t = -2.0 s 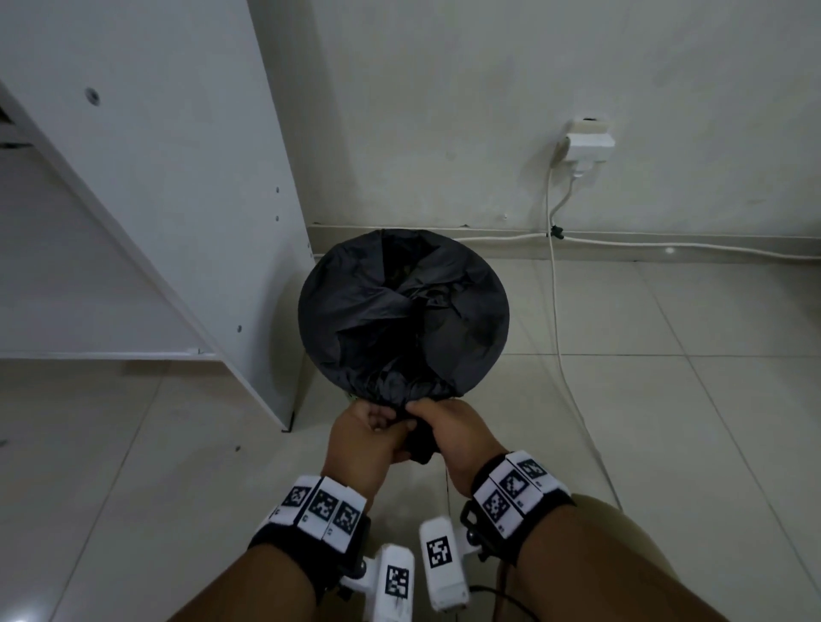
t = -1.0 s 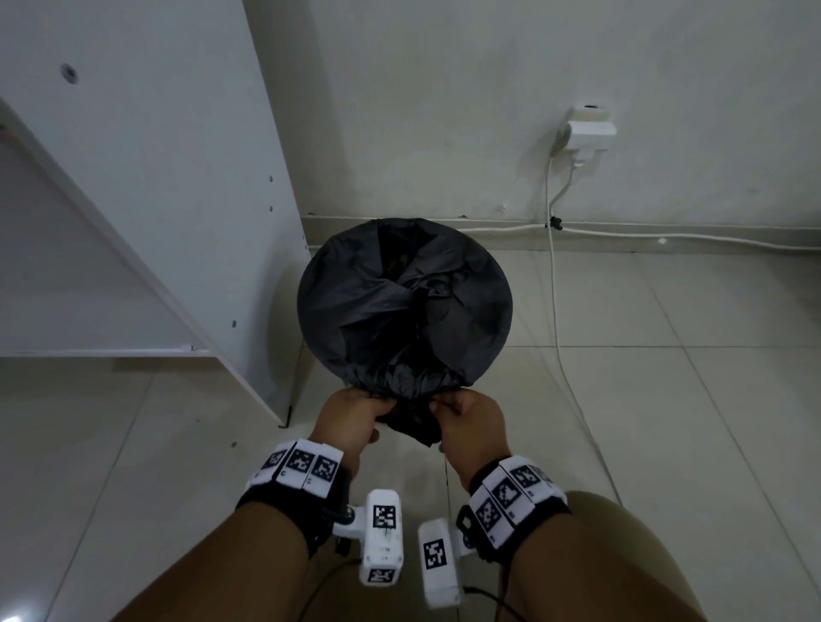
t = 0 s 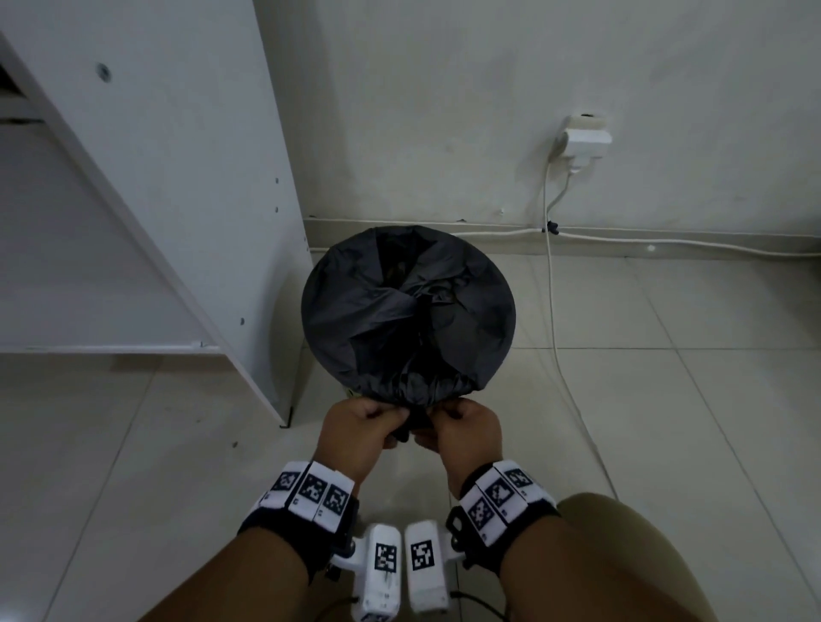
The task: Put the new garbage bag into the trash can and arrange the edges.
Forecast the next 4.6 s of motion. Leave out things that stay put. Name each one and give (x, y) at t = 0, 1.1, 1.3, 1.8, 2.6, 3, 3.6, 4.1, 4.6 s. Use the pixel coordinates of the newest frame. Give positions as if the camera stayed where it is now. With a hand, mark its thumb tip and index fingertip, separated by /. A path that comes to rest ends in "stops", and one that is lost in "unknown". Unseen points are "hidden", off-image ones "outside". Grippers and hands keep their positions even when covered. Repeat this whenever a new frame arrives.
black garbage bag: (408, 314) (406, 313) (405, 311) (390, 310) stops
perforated plastic trash can: (408, 339) (408, 339) (408, 339) (392, 340) stops
left hand: (404, 410)/(409, 418) (406, 404)/(408, 413) (405, 402)/(403, 411) (370, 405)/(365, 412) (333, 401)/(332, 410) (347, 366)/(351, 391) (342, 368)/(337, 376) (343, 359)/(334, 365) (343, 363)/(343, 374)
right hand: (430, 410)/(421, 412) (425, 430)/(402, 415) (430, 439)/(400, 417) (425, 413)/(426, 384) (382, 402)/(391, 398) (378, 396)/(386, 390) stops

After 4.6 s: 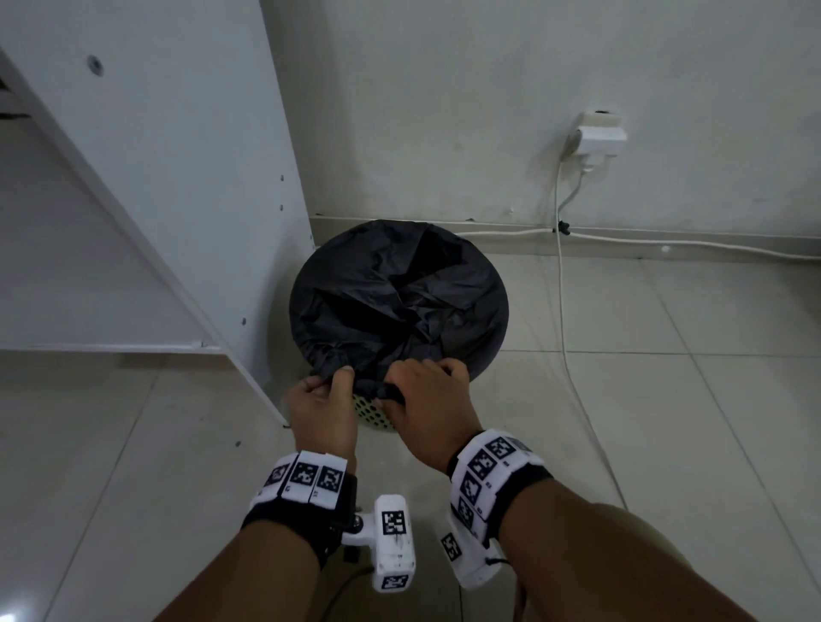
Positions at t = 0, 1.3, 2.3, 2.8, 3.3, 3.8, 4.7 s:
left hand: (345, 365)/(346, 376) (347, 363)/(350, 380) (345, 358)/(339, 369) (342, 360)/(324, 360) (342, 359)/(312, 357) (343, 354)/(341, 373) (364, 367)/(364, 365)
right hand: (381, 395)/(392, 392) (381, 396)/(390, 389) (378, 394)/(390, 389) (378, 392)/(390, 388) (376, 392)/(390, 388) (441, 348)/(458, 330) (442, 372)/(442, 375)

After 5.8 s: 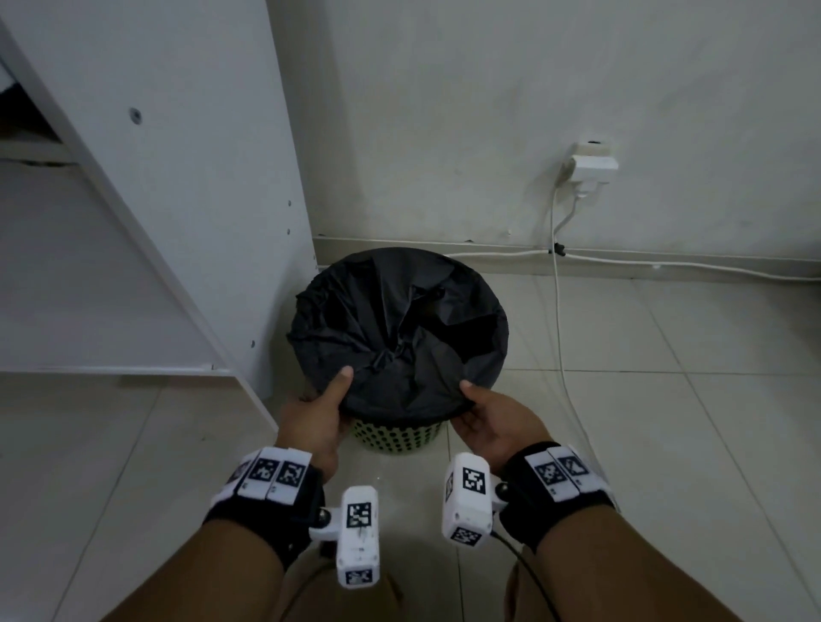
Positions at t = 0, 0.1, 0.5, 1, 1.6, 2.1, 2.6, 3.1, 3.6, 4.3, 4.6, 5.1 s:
black garbage bag: (399, 336) (396, 336) (403, 343) (410, 342) (413, 343) (412, 343) (418, 349) (421, 349) (432, 360) (449, 418) (446, 446) (445, 452)
perforated plastic trash can: (399, 364) (397, 364) (402, 372) (408, 371) (413, 372) (412, 372) (417, 378) (421, 377) (432, 376) (449, 427) (447, 457) (442, 460)
left hand: (352, 369)/(345, 374) (369, 385)/(362, 384) (340, 367)/(338, 371) (361, 391)/(358, 380) (380, 399)/(377, 390) (375, 392)/(365, 377) (357, 388)/(355, 376) (386, 407)/(378, 392) (398, 441)/(390, 410) (329, 416)/(330, 401) (318, 451)/(321, 441) (311, 463)/(312, 451)
right hand: (454, 387)/(452, 385) (442, 396)/(443, 396) (464, 389)/(459, 395) (459, 394)/(453, 403) (457, 399)/(455, 399) (462, 401)/(462, 401) (478, 401)/(471, 402) (485, 394)/(479, 398) (509, 412)/(509, 407) (546, 408)/(577, 395) (401, 424)/(463, 396) (391, 410)/(419, 405)

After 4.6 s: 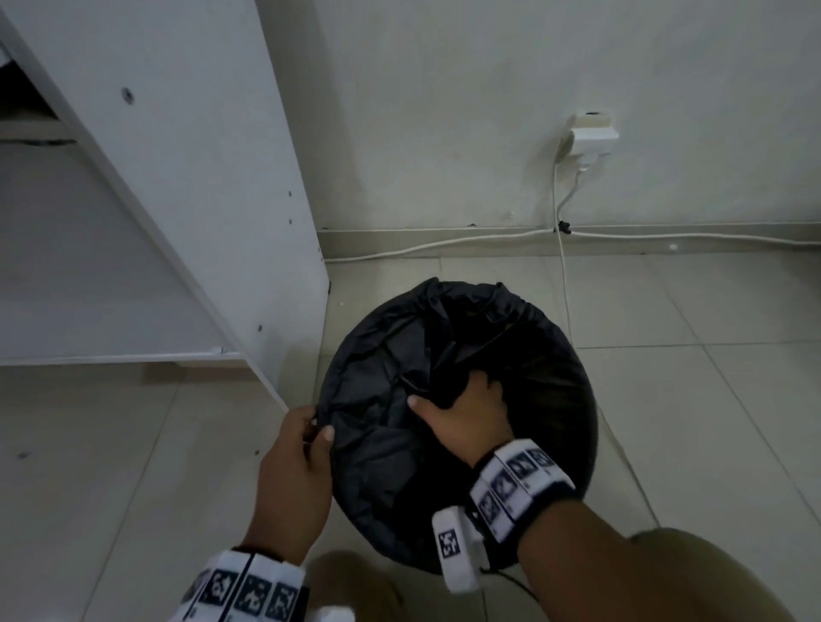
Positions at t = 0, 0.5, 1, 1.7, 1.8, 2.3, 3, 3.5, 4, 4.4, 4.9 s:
black garbage bag: (455, 417) (456, 424) (466, 436) (461, 419) (458, 416) (448, 406) (418, 420) (405, 421) (448, 394) (476, 388) (458, 389)
perforated plastic trash can: (455, 426) (451, 429) (457, 442) (456, 422) (454, 418) (448, 410) (436, 418) (419, 416) (454, 394) (475, 393) (461, 395)
left hand: (328, 425)/(330, 415) (322, 437)/(322, 425) (327, 455)/(330, 436) (327, 432)/(326, 418) (328, 422)/(328, 407) (331, 404)/(327, 393) (471, 412)/(463, 363) (453, 418)/(436, 388) (481, 412)/(463, 399) (392, 362)/(368, 344) (349, 379)/(361, 348)
right hand: (409, 398)/(472, 371) (401, 388)/(429, 384) (374, 415)/(400, 370) (373, 402)/(383, 373) (384, 391)/(388, 367) (556, 370)/(574, 342) (551, 374)/(549, 352) (544, 373)/(540, 357) (572, 361)/(572, 353) (579, 356)/(579, 342) (482, 345)/(502, 338)

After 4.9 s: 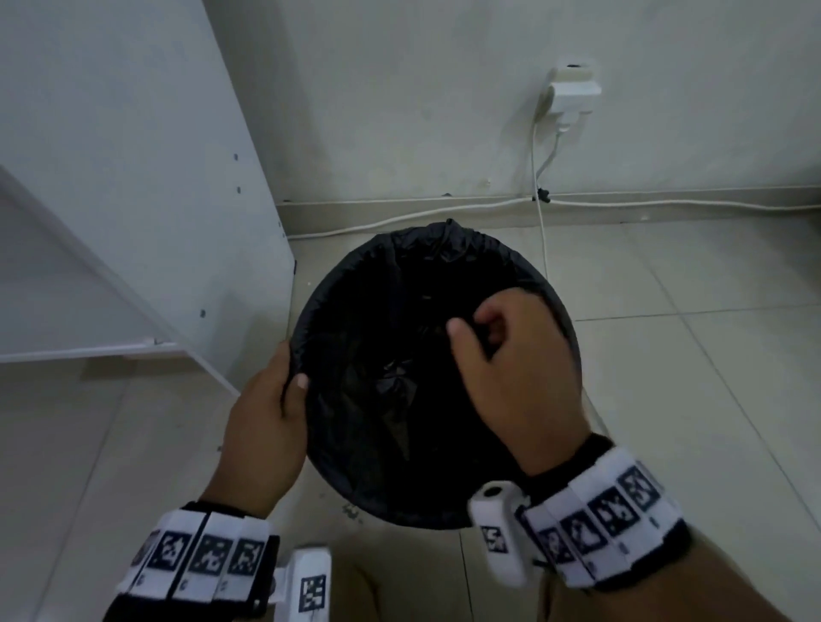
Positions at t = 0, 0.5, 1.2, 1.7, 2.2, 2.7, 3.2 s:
black garbage bag: (430, 375) (433, 399) (440, 398) (436, 401) (418, 368) (405, 354) (380, 331)
perforated plastic trash can: (434, 381) (424, 404) (427, 399) (426, 399) (419, 372) (405, 363) (383, 351)
left hand: (304, 369)/(317, 334) (280, 412)/(291, 363) (286, 402)/(296, 351) (285, 400)/(289, 352) (287, 361)/(304, 323) (272, 350)/(293, 323) (291, 393)/(285, 359)
right hand: (455, 325)/(477, 317) (331, 391)/(358, 340) (341, 405)/(349, 394) (371, 401)/(412, 348) (397, 351)/(415, 339) (510, 369)/(509, 350) (481, 335)/(479, 332)

